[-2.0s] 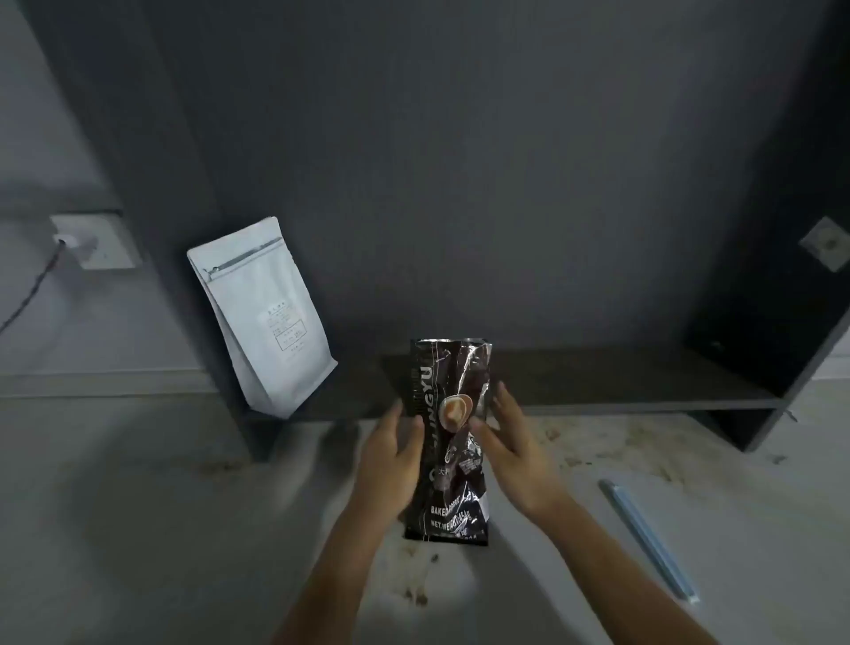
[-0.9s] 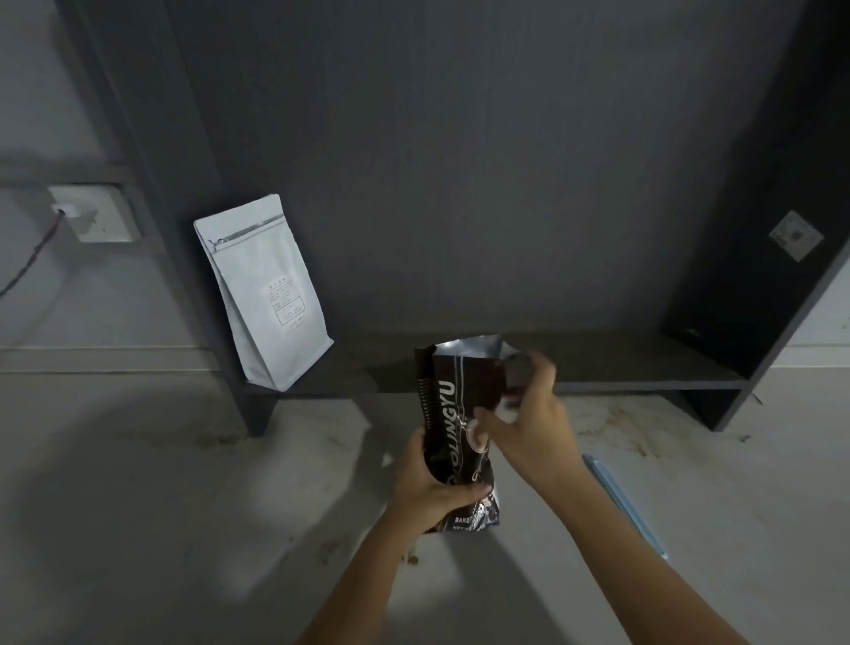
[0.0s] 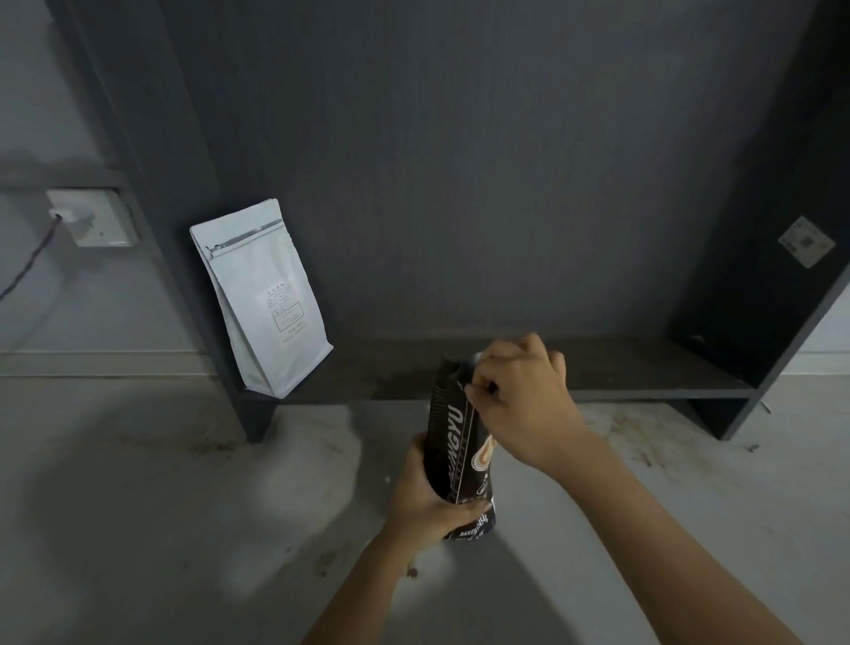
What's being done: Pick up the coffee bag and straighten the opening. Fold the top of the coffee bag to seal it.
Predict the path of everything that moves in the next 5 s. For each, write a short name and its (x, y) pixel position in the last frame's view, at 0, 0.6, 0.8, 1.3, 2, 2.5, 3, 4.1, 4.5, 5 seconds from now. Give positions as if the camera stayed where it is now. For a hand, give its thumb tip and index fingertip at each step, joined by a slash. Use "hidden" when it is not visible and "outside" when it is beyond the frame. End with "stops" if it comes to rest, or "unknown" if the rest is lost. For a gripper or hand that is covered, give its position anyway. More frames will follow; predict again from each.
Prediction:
dark brown coffee bag: (464, 447) (471, 438) (483, 449) (470, 437) (460, 426) (473, 426) (465, 418) (472, 446) (463, 470) (462, 473)
left hand: (487, 508)/(450, 441) (489, 520)/(455, 475) (498, 525)/(469, 465) (465, 501)/(448, 438) (511, 481)/(406, 425) (493, 519)/(426, 456) (503, 499)/(431, 433) (466, 472)/(447, 422) (457, 452)/(445, 438) (441, 422)/(441, 401)
right hand: (465, 381)/(474, 398) (444, 375)/(479, 387) (431, 403)/(456, 392) (506, 378)/(509, 374) (465, 383)/(488, 391) (489, 364)/(514, 383) (476, 365)/(503, 379) (479, 463)/(477, 423) (471, 443)/(469, 435) (484, 412)/(480, 393)

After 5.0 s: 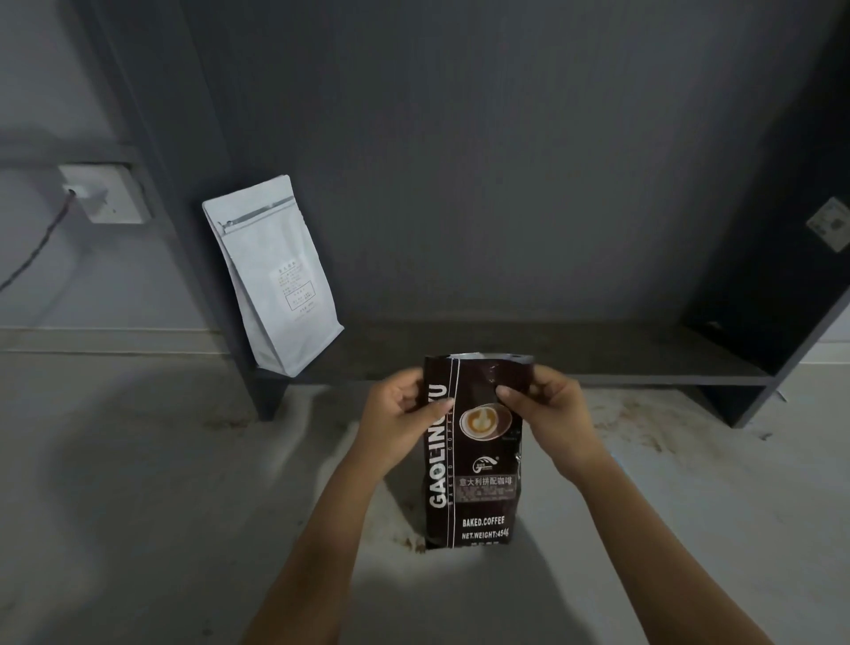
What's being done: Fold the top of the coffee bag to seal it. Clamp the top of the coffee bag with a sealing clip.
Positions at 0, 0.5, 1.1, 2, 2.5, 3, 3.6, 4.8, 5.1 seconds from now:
dark brown coffee bag: (474, 452) (478, 470) (477, 483) (474, 487) (471, 493) (476, 488) (474, 489) (479, 483) (486, 492)
light blue sealing clip: (641, 498) (641, 498) (641, 498) (641, 498) (641, 498) (641, 498) (641, 498) (541, 441) (487, 473)
left hand: (453, 402)/(453, 381) (433, 379)/(456, 403) (468, 449)/(465, 416) (452, 423)/(448, 437) (428, 426)/(439, 438) (421, 425)/(436, 439) (456, 437)/(452, 411) (447, 425)/(466, 437) (443, 425)/(462, 448)
right hand: (497, 393)/(493, 374) (529, 370)/(496, 383) (497, 458)/(495, 436) (483, 430)/(476, 429) (478, 430)/(469, 431) (507, 425)/(512, 430) (504, 453)/(523, 467) (542, 430)/(540, 445) (488, 462)/(500, 469)

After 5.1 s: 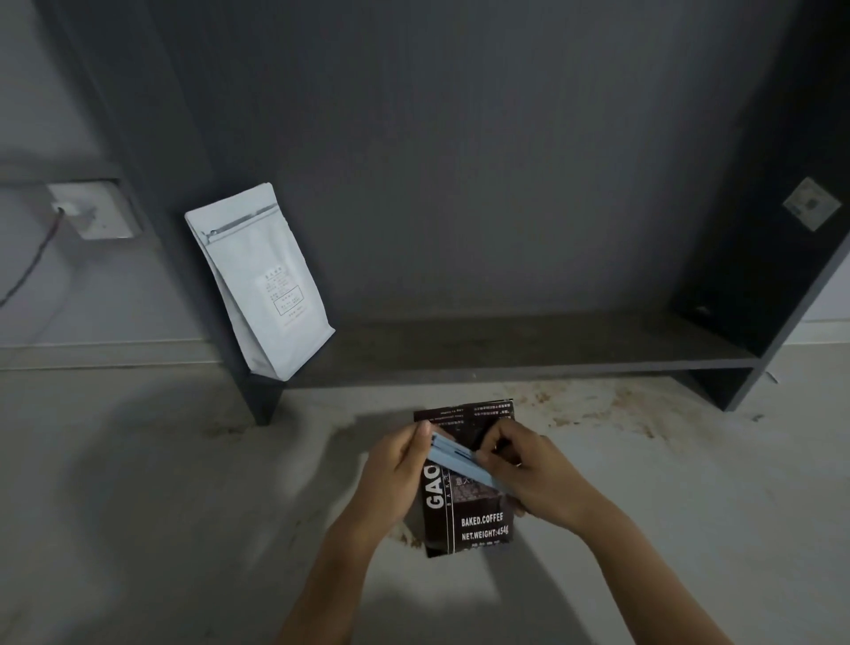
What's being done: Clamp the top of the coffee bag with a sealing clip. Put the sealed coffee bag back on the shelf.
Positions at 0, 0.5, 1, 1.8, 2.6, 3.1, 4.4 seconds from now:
dark brown coffee bag: (467, 481) (467, 481) (467, 481) (477, 478) (478, 479) (478, 479) (433, 396)
light blue sealing clip: (469, 463) (491, 445) (516, 415) (469, 433) (467, 432) (469, 433) (428, 356)
left hand: (428, 419)/(449, 441) (431, 425)/(455, 439) (451, 436)/(460, 435) (465, 445)/(423, 412) (436, 432)/(444, 428) (430, 433)/(444, 428) (420, 421)/(398, 374)
right hand: (473, 452)/(486, 459) (491, 461)/(523, 451) (561, 403)/(558, 406) (504, 419)/(502, 407) (507, 419)/(514, 424) (508, 418)/(510, 423) (460, 432)/(454, 386)

